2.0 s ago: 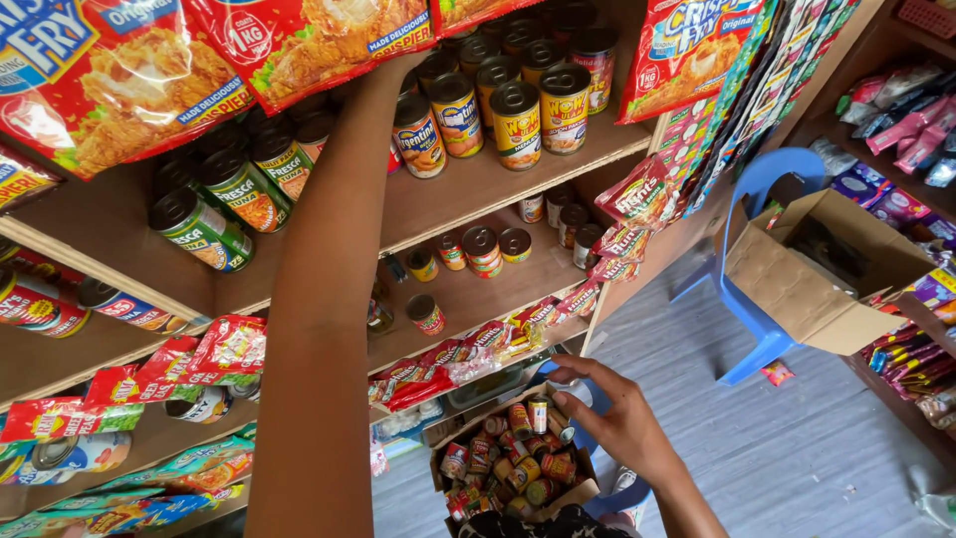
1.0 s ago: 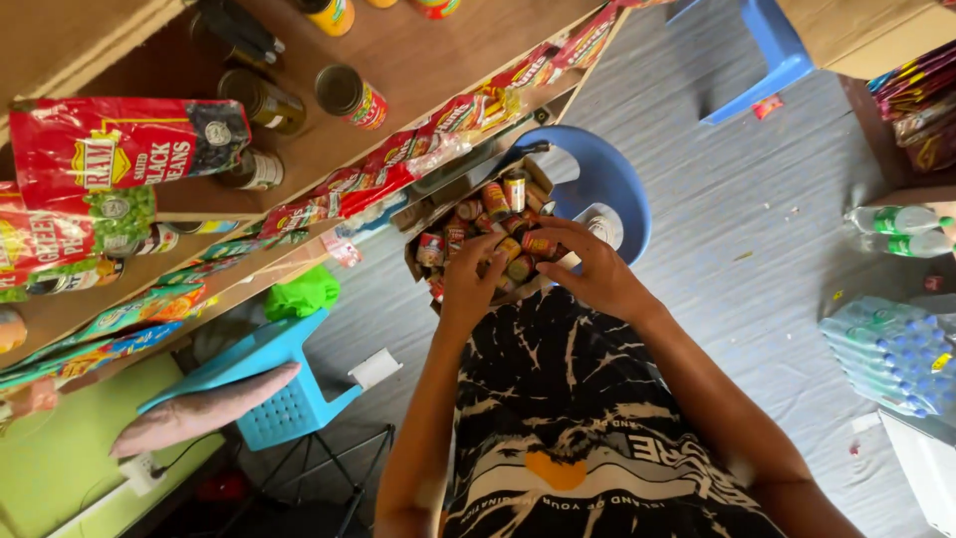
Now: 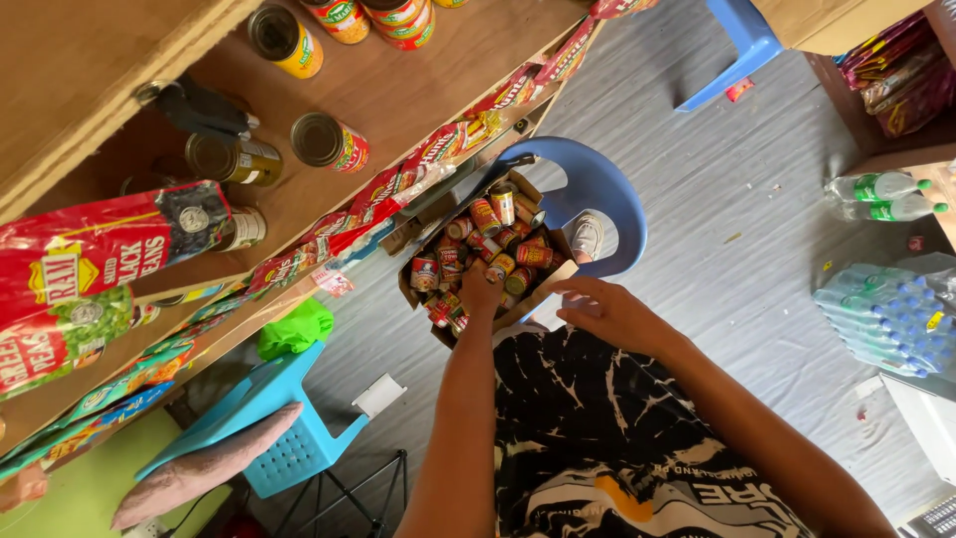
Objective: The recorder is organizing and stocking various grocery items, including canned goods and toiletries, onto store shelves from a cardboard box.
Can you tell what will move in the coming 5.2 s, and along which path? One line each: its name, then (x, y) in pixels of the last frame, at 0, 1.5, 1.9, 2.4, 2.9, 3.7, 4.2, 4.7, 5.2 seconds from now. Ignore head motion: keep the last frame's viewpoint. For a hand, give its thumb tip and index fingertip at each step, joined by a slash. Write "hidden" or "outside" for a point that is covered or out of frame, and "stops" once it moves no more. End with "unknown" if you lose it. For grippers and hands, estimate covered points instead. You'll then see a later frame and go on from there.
yellow-label can: (499, 269) (599, 336) (612, 370) hidden hidden hidden hidden hidden hidden
left hand: (502, 277)/(484, 269) (582, 292)/(537, 225) (593, 314)/(526, 236) unknown
right hand: (562, 315)/(553, 290) (565, 289)/(571, 210) (576, 297)/(579, 218) (578, 283)/(574, 231) (579, 299)/(566, 262) (566, 302)/(552, 266) (568, 305)/(554, 272) (557, 301)/(544, 273) (510, 297)/(509, 292)

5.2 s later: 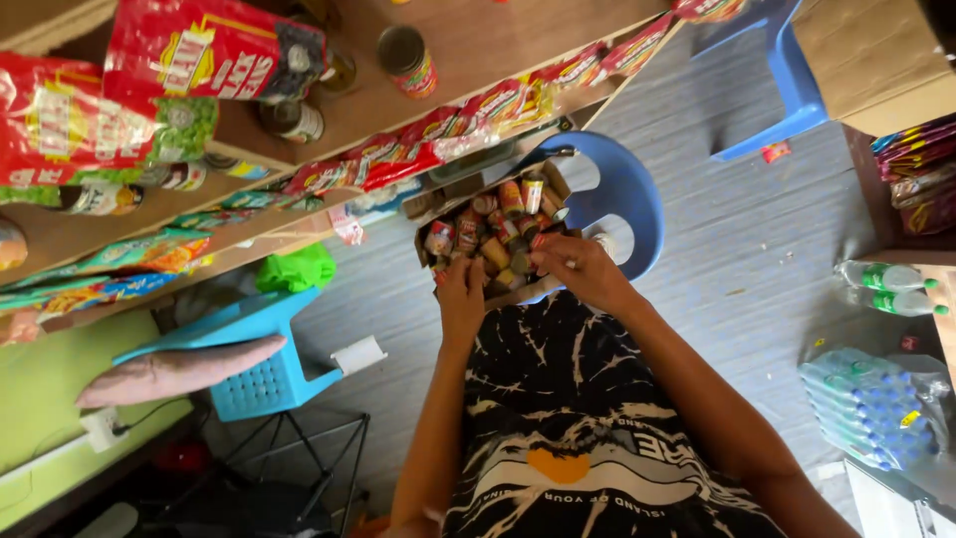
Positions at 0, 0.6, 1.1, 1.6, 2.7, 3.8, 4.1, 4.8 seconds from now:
Young's Town sardine can: hidden hidden hidden (493, 338) (457, 331) (512, 220) (504, 216) (364, 297)
left hand: (479, 261)/(478, 263) (464, 280)/(461, 263) (482, 291)/(465, 267) (514, 345)/(481, 319) (477, 364)/(417, 320) (507, 240)/(463, 200) (507, 239)/(462, 201) (400, 323)/(295, 298)
right hand: (539, 260)/(538, 257) (528, 278)/(522, 264) (539, 292)/(530, 280) (547, 346)/(531, 305) (490, 354)/(471, 293) (537, 261)/(511, 187) (537, 259)/(512, 183) (461, 314)/(423, 241)

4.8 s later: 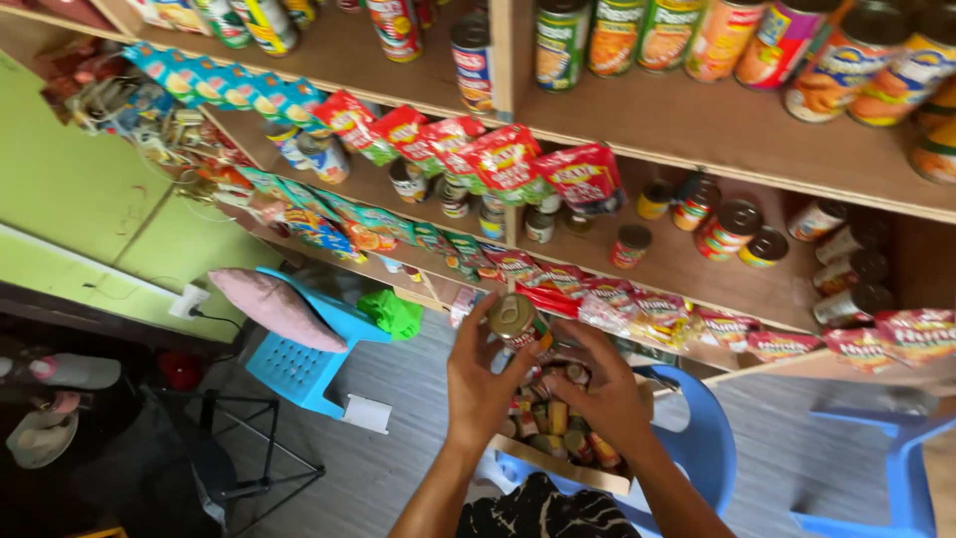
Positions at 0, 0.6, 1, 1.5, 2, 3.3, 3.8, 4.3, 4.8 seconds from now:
Young's Town sardine can: (518, 323) (278, 11) outside outside outside hidden hidden hidden hidden
Young's Town sardine can: hidden hidden hidden hidden hidden hidden hidden (548, 384) (522, 343)
left hand: (536, 345)/(496, 292) (308, 33)/outside (325, 22)/outside (329, 25)/outside (329, 26)/outside (501, 371)/(501, 367) (495, 382)/(497, 368) (474, 384)/(478, 369) (501, 353)/(498, 322)
right hand: (551, 383)/(565, 325) (468, 324)/(482, 286) (442, 315)/(459, 281) (428, 312)/(444, 280) (420, 319)/(434, 286) (548, 411)/(557, 407) (534, 382)/(554, 381) (533, 389)/(548, 401) (500, 360)/(538, 349)

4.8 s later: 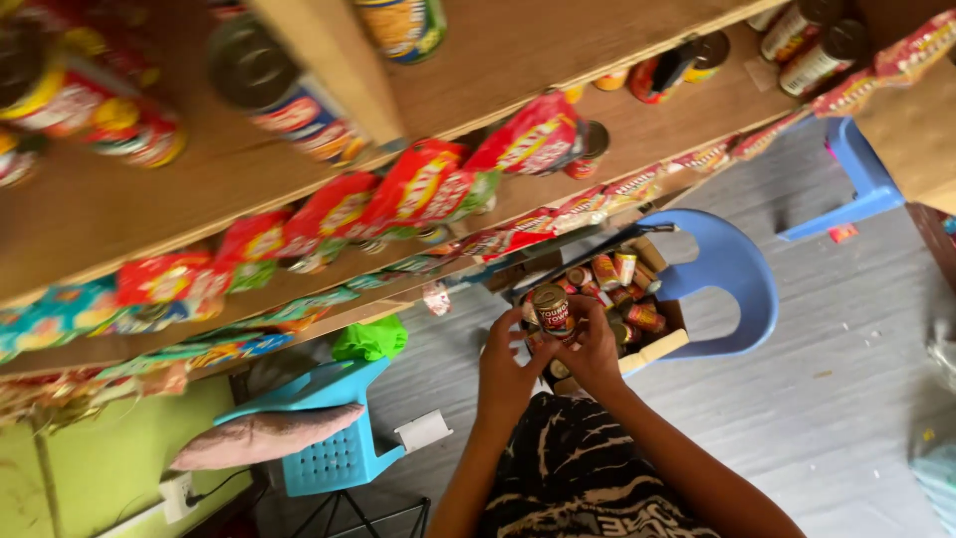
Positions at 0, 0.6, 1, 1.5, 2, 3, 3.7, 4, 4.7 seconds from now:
Young's Town sardine can: (554, 312) (310, 349) outside outside outside stops
left hand: (550, 343)/(519, 313) (359, 359)/(278, 335) outside outside (13, 216)/outside (556, 340)/(546, 305) (524, 362)/(515, 335) (513, 383)/(504, 358) (482, 394)/(475, 366)
right hand: (543, 340)/(568, 302) (431, 378)/(428, 327) (433, 387)/(426, 339) (450, 377)/(444, 330) (444, 382)/(435, 343) (572, 326)/(575, 305) (545, 349)/(558, 336) (544, 344)/(561, 336) (563, 351)/(574, 350)

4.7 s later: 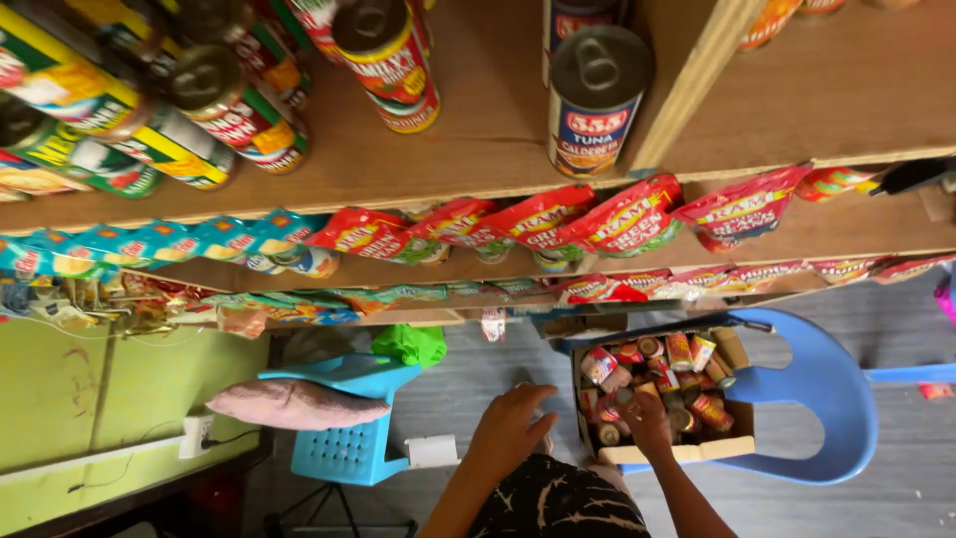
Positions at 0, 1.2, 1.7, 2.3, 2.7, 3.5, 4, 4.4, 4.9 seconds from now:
red and green label can: (627, 400) (368, 184) (349, 132) (358, 91) (360, 61) (294, 41) stops
left hand: (553, 419)/(552, 390) (400, 227)/(333, 191) (379, 180)/(315, 106) (354, 135)/(322, 70) (350, 105)/(323, 40) (403, 148)/(354, 80) (560, 346)/(550, 306) (625, 371)/(625, 338) (641, 395)/(642, 380)
right hand: (616, 407)/(627, 410) (567, 405)/(572, 380) (578, 397)/(579, 372) (568, 404)/(564, 379) (566, 404)/(562, 376) (556, 397)/(553, 372) (598, 388)/(601, 357) (672, 385)/(679, 367) (659, 373)/(669, 369)

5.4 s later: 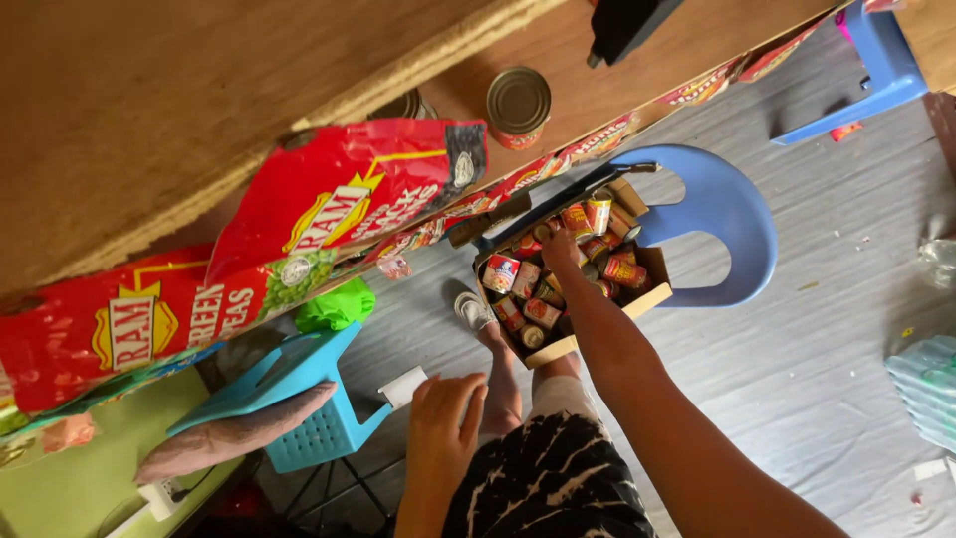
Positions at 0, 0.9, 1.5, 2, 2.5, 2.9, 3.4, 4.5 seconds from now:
red and yellow Family's sardine can: (545, 233) (525, 294) (481, 381) (306, 498) hidden outside outside hidden
left hand: (483, 389)/(480, 377) (472, 337)/(479, 331) (481, 377)/(471, 326) (337, 525)/(247, 472) unknown
right hand: (543, 233)/(558, 233) (538, 300)/(543, 299) (506, 402)/(516, 362) (390, 464)/(387, 409) (368, 491)/(346, 448) (372, 482)/(353, 441) (363, 486)/(343, 443) (556, 356)/(560, 328)

